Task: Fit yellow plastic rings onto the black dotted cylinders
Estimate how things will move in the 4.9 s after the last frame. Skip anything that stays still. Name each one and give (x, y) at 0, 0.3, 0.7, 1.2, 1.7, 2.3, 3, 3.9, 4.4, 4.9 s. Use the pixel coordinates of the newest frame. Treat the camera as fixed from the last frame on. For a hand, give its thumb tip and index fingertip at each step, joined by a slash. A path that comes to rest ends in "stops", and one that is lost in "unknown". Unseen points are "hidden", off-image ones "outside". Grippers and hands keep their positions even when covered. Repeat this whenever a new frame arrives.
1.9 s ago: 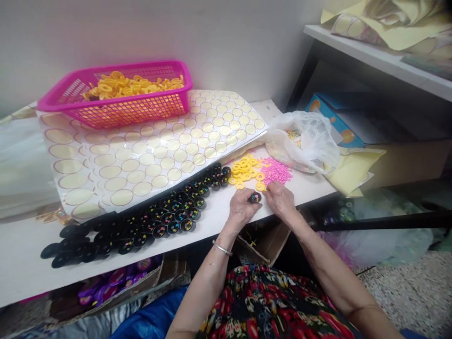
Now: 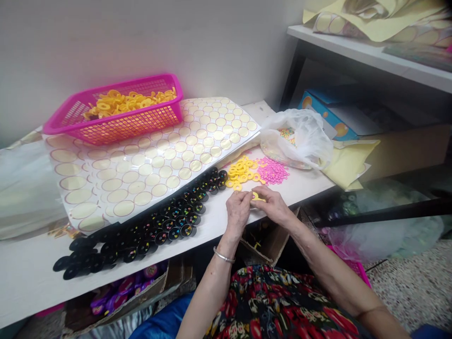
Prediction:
black dotted cylinder: hidden hidden (254, 199) (253, 203) (252, 203) (250, 205) hidden (268, 239) hidden hidden
yellow plastic ring with stem: (256, 197) (255, 199) (253, 200) (253, 201) (252, 202) (252, 201) (273, 225) (273, 238) hidden hidden
black dotted cylinder: (222, 186) (222, 186) (222, 186) (222, 186) (222, 186) (222, 186) (222, 186) (222, 186) (228, 187) (235, 189)
left hand: (251, 194)/(255, 199) (253, 193)/(256, 198) (251, 193)/(254, 197) (251, 191)/(252, 197) (251, 191)/(251, 199) (260, 208)/(255, 200) (276, 225)/(277, 220) (268, 240)/(277, 236) (224, 186)/(223, 183) (239, 193)/(236, 188)
right hand: (252, 200)/(249, 194) (255, 191)/(251, 197) (254, 191)/(253, 198) (253, 193)/(253, 198) (252, 192)/(253, 198) (260, 190)/(256, 198) (269, 222)/(262, 213) (271, 250)/(258, 233) (270, 236)/(266, 233) (281, 184)/(278, 186)

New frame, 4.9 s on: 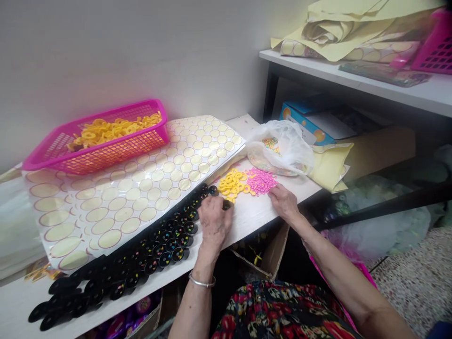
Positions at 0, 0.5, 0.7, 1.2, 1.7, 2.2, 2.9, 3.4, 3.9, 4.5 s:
black dotted cylinder: (226, 204) (241, 214) (242, 214) (242, 214) (243, 213) (241, 215) (243, 214) (242, 215) stops
left hand: (229, 208)/(226, 204) (246, 218)/(240, 208) (247, 219)/(241, 209) (248, 219)/(242, 211) (249, 219)/(244, 212) (245, 219)/(245, 215) (249, 220)/(244, 213) (248, 220)/(243, 213) (247, 221)/(243, 212) (239, 220)/(235, 212)
right hand: (271, 194)/(269, 196) (270, 193)/(268, 196) (270, 195)/(267, 198) (262, 207)/(261, 210) (254, 208)/(252, 211) (243, 212)/(244, 218) (251, 198)/(250, 199) (252, 192)/(250, 193) (247, 194)/(250, 191) (251, 191)/(248, 188)

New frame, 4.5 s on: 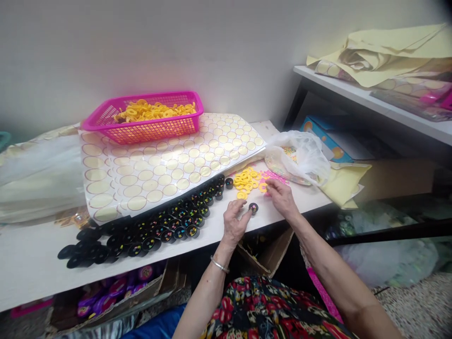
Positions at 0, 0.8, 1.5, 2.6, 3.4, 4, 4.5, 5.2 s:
black dotted cylinder: (253, 208) (254, 209) (256, 211) hidden hidden (254, 214) (256, 218) (253, 219)
yellow plastic ring with stem: (263, 187) (257, 205) (259, 206) (256, 208) (259, 206) (255, 210) (257, 213) (257, 215)
left hand: (252, 211)/(249, 203) (253, 204)/(255, 206) (254, 205)/(256, 207) (255, 204)/(258, 204) (255, 203)/(257, 204) (253, 206)/(252, 208) (256, 205)/(256, 212) (263, 224)/(259, 214)
right hand: (267, 188)/(264, 185) (256, 211)/(255, 206) (257, 212)/(257, 207) (257, 203)/(253, 204) (255, 207)/(251, 203) (260, 200)/(258, 202) (258, 203)/(255, 212) (261, 209)/(255, 213)

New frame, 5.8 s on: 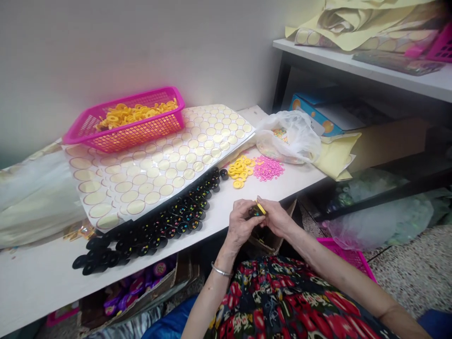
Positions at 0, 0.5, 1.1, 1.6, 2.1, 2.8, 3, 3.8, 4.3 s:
black dotted cylinder: (256, 211) (248, 202) (247, 200) (245, 200) (246, 199) (247, 199) (247, 200) stops
yellow plastic ring with stem: (261, 209) (263, 197) (252, 200) (257, 193) (257, 193) (257, 193) (257, 193) hidden hidden
left hand: (264, 218)/(259, 205) (253, 209)/(251, 198) (253, 204)/(248, 196) (252, 203)/(247, 196) (252, 204)/(248, 196) (253, 204)/(248, 196) (254, 205)/(248, 196) (252, 206)/(251, 200) (252, 206)/(251, 201)
right hand: (258, 199)/(254, 208) (260, 187)/(262, 193) (250, 188)/(253, 193) (265, 181)/(261, 183) (264, 185)/(263, 188) (267, 182)/(266, 186) (266, 185)/(265, 186) (250, 199)/(250, 203) (251, 199)/(249, 203)

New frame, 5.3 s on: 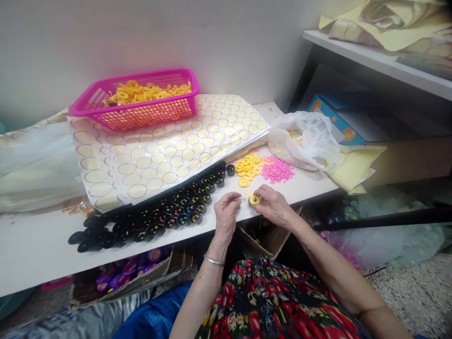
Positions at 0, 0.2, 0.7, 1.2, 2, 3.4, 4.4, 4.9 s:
black dotted cylinder: (253, 203) (252, 203) (252, 205) (253, 205) (253, 203) (274, 239) (275, 245) hidden
yellow plastic ring with stem: (254, 200) (252, 199) (252, 200) (252, 200) (252, 199) (276, 233) (280, 243) hidden
left hand: (239, 201)/(239, 195) (243, 195)/(243, 196) (249, 194)/(252, 201) (248, 193)/(250, 203) (250, 190)/(251, 200) (288, 251)/(286, 232) (285, 251)/(286, 251) (230, 209)/(232, 204)
right hand: (255, 203)/(253, 202) (255, 203)/(252, 202) (253, 198)/(251, 195) (254, 192)/(250, 196) (255, 192)/(252, 197) (279, 212)/(272, 224) (279, 258)/(267, 233) (270, 236)/(259, 231)

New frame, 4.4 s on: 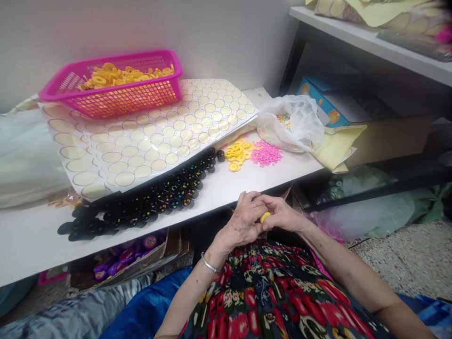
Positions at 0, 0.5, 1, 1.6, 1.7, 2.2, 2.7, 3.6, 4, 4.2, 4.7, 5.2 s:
black dotted cylinder: (220, 155) (220, 155) (226, 164) (234, 175) (235, 178) (235, 180) (236, 181) (235, 181) (236, 181) (235, 181) (233, 178) (233, 178)
left hand: (270, 224)/(271, 224) (219, 191)/(221, 186) (220, 156)/(223, 153) (233, 178)/(237, 171) (235, 181)/(237, 173) (241, 185)/(238, 179) (242, 185)/(239, 179) (240, 184)/(240, 180) (239, 186)/(238, 181) (239, 186)/(238, 181) (233, 188)/(230, 180) (238, 182)/(240, 183)
right hand: (264, 229)/(254, 210) (260, 215)/(249, 212) unknown

